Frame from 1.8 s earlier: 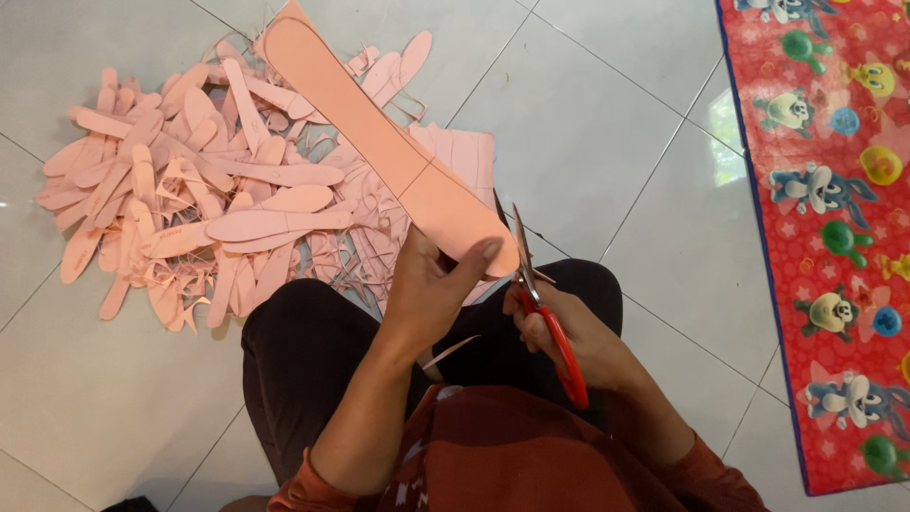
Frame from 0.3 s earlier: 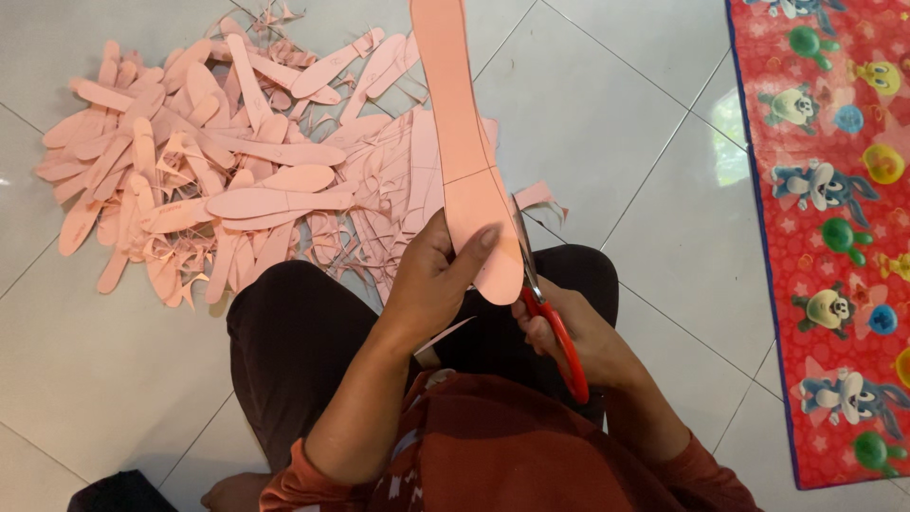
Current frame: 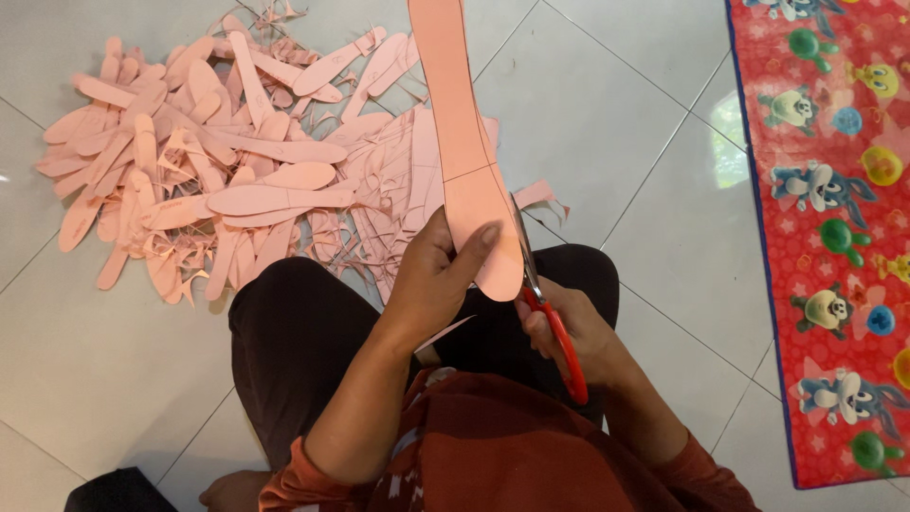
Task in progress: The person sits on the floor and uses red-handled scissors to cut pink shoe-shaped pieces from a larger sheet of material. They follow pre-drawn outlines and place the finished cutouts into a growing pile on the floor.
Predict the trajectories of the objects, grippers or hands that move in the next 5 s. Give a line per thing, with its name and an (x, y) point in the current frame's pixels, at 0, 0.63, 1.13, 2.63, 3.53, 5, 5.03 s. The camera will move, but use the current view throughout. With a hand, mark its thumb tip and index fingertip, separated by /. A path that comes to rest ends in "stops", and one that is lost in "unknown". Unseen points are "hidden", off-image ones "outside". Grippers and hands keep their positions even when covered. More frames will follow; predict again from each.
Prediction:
red-handled scissors: (537, 296) (538, 292) (539, 293) (543, 300) (519, 249) (518, 289) (518, 288)
pink shoe-shaped cutout: (459, 139) (462, 140) (488, 168) (493, 213) (499, 256) (499, 315) (499, 315)
left hand: (492, 230)/(494, 222) (480, 214)/(461, 177) (488, 241)/(471, 194) (494, 235)/(480, 194) (495, 232)/(482, 202) (476, 227)/(465, 193) (475, 227)/(464, 193)
right hand: (523, 308)/(529, 322) (521, 304)/(527, 323) (508, 296)/(498, 256) (507, 292)/(505, 281) (501, 297)/(506, 285) (492, 308)/(483, 269) (491, 307)/(482, 272)

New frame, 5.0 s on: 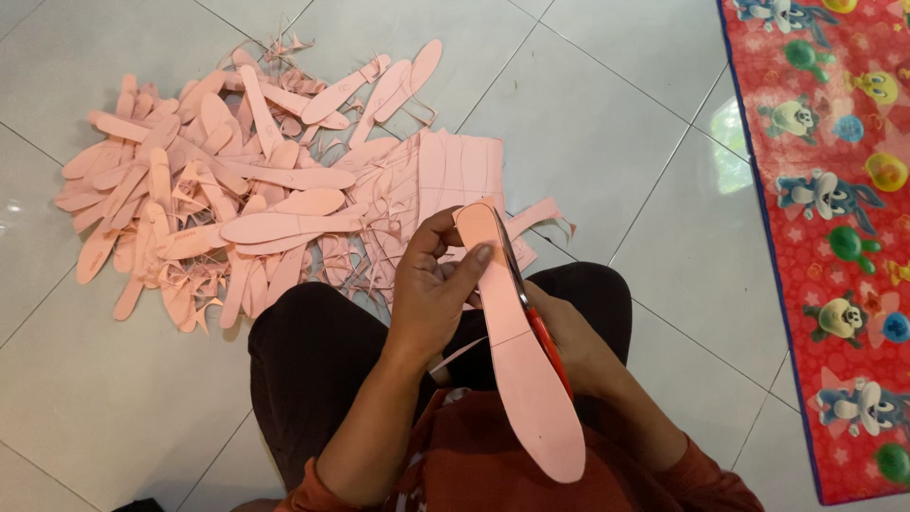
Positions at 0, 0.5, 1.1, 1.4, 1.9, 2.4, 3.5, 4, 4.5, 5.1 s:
red-handled scissors: (529, 307) (534, 307) (541, 297) (544, 297) (544, 291) (547, 288) (554, 269) (553, 276) (549, 292) (534, 296)
pink shoe-shaped cutout: (512, 336) (519, 342) (529, 357) (530, 362) (495, 356) (483, 354) (443, 286) (432, 300) (400, 280) (375, 247)
left hand: (485, 249)/(472, 216) (493, 248)/(480, 214) (506, 251)/(505, 244) (511, 252)/(506, 244) (505, 242)/(507, 237) (514, 251)/(518, 240) (519, 261)/(508, 215) (510, 246)/(515, 231) (497, 242)/(500, 217) (505, 240)/(491, 215)
right hand: (503, 327)/(493, 292) (506, 321)/(497, 299) (505, 319)/(502, 266) (506, 312)/(499, 279) (528, 306)/(528, 316) (537, 290)/(509, 286) (559, 274)/(521, 302) (551, 286)/(509, 273) (551, 293)/(523, 315) (525, 301)/(512, 317)

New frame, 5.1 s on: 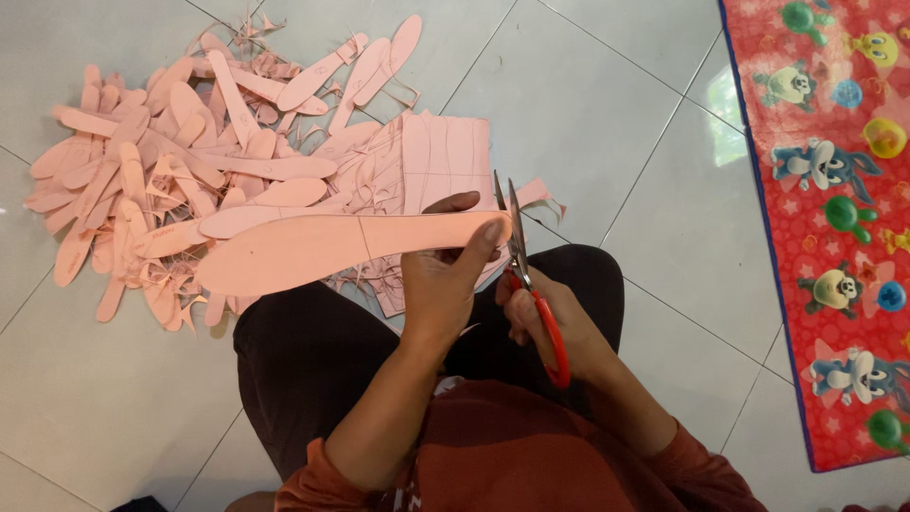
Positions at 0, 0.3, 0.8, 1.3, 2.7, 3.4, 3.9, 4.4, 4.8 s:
red-handled scissors: (525, 282) (525, 281) (528, 280) (532, 285) (531, 300) stops
pink shoe-shaped cutout: (358, 239) (360, 253) (356, 249) (358, 227) (392, 151) (433, 142) (423, 143) (429, 144) (449, 166)
left hand: (492, 226)/(478, 200) (499, 232)/(484, 209) (501, 235)/(487, 215) (497, 233)/(480, 206) (493, 251)/(465, 188) (487, 240)/(457, 190) (485, 233)/(451, 187) (479, 228)/(451, 180) (496, 246)/(462, 188)
right hand: (515, 288)/(503, 304) (525, 290)/(488, 287) (522, 291)/(490, 279) (534, 297)/(506, 304) (521, 311)/(532, 330) (515, 314)/(518, 311) (510, 306)/(526, 325) (517, 313)/(506, 309) (515, 307)/(494, 297)

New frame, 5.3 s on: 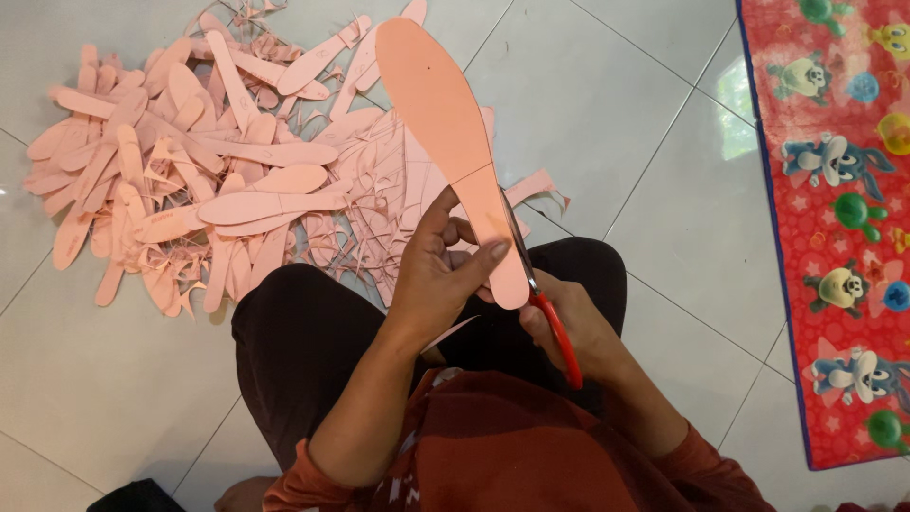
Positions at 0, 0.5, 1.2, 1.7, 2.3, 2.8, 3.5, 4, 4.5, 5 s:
red-handled scissors: (536, 292) (540, 292) (543, 295) (543, 295) (542, 289) (535, 281) (536, 271) (554, 228) (475, 196) (480, 195)
pink shoe-shaped cutout: (464, 162) (470, 161) (495, 197) (484, 193) (501, 237) (493, 235) (512, 244) (451, 206) (334, 177) (334, 177)
left hand: (500, 245)/(474, 184) (505, 240)/(474, 181) (497, 236)/(478, 191) (493, 229)/(472, 186) (505, 234)/(494, 217) (500, 231)/(489, 204) (510, 242)/(499, 211) (449, 205)/(433, 169) (476, 271)/(441, 234) (468, 257)/(434, 216)
right hand: (522, 306)/(492, 288) (521, 292)/(500, 283) (513, 303)/(495, 254) (511, 294)/(498, 272) (514, 302)/(509, 245) (512, 291)/(499, 280) (506, 291)/(509, 278) (540, 232)/(532, 258) (458, 200)/(476, 176) (470, 202)/(484, 179)

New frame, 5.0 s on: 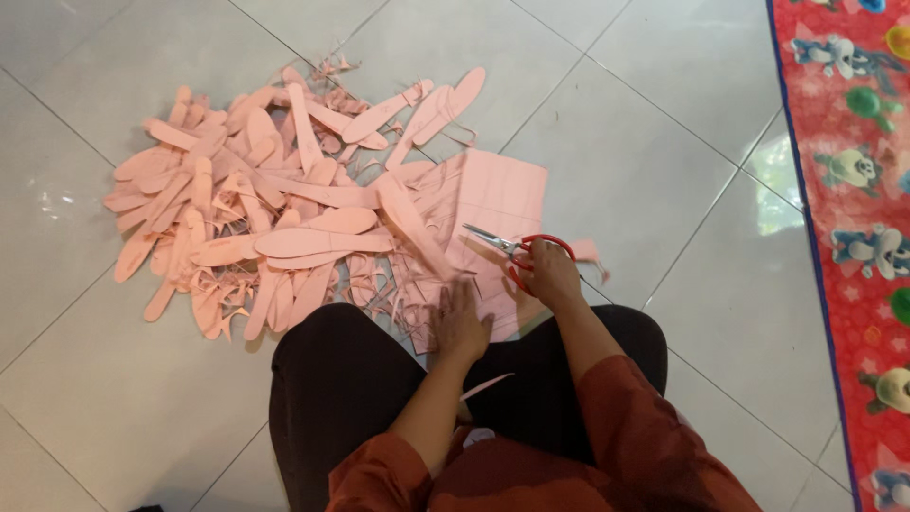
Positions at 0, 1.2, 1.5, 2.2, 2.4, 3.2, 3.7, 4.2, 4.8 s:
red-handled scissors: (518, 250) (493, 274) (519, 269) (522, 262) (521, 263) (508, 260) (541, 268) (614, 278) (558, 298)
pink shoe-shaped cutout: (412, 225) (412, 225) (412, 225) (384, 205) (365, 223) (372, 235) stops
pink strip with one shoe outline: hidden (446, 232) (496, 284) (497, 267) (497, 270) (489, 266) (492, 267) (435, 235) (493, 229)
pink sheet with several shoe outlines: (499, 203) (499, 203) (499, 203) (499, 203) (499, 203) (460, 235) (473, 247) stops
left hand: (498, 310)/(468, 266) (442, 236)/(443, 228) (483, 254)/(492, 272) (470, 247)/(443, 195) (425, 246)/(410, 233) (449, 240)/(435, 232) (473, 269)/(446, 239) (433, 245)/(425, 225) (502, 272)/(503, 252)
right hand: (506, 256)/(522, 235) (474, 294)/(483, 273) (487, 279)/(493, 277) (492, 273)/(504, 261) (492, 274)/(501, 261) (478, 268)/(490, 253) (497, 285)/(506, 271) (588, 282)/(587, 274) (530, 310)/(540, 304)

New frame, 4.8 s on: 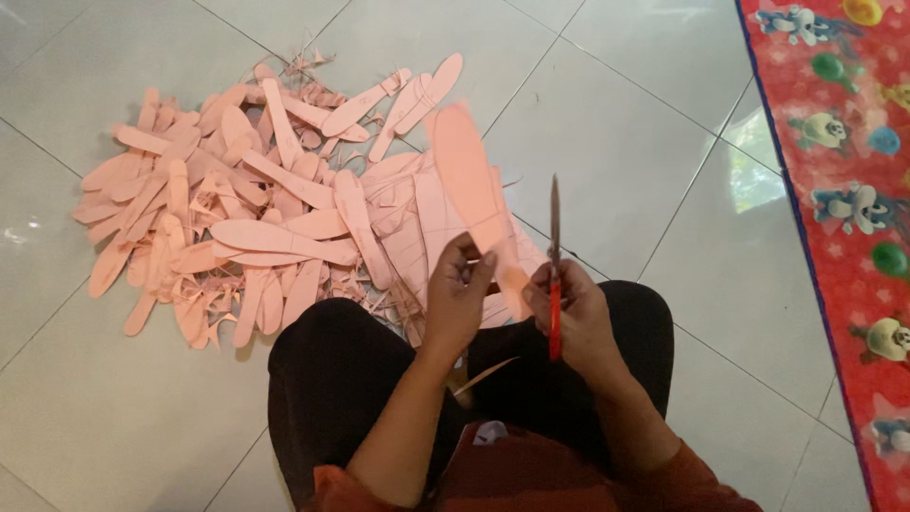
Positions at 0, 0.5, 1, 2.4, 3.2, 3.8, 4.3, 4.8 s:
red-handled scissors: (555, 277) (560, 297) (528, 301) (540, 305) (545, 310) (547, 306) (545, 302) (536, 270)
pink strip with one shoe outline: (483, 213) (464, 292) (492, 326) (491, 344) (483, 348) (473, 354) (456, 351) (438, 283)
left hand: (497, 255)/(495, 236) (443, 242)/(426, 212) (486, 274)/(474, 231) (498, 288)/(495, 243) (497, 295)/(500, 250) (493, 307)/(498, 262) (478, 297)/(488, 255) (512, 277)/(517, 286)
right hand: (528, 291)/(537, 285) (550, 314)/(531, 305) (517, 317)/(506, 317) (527, 313)/(508, 310) (538, 319)/(532, 341) (538, 312)/(521, 322) (542, 314)/(540, 339) (537, 266)/(509, 296)

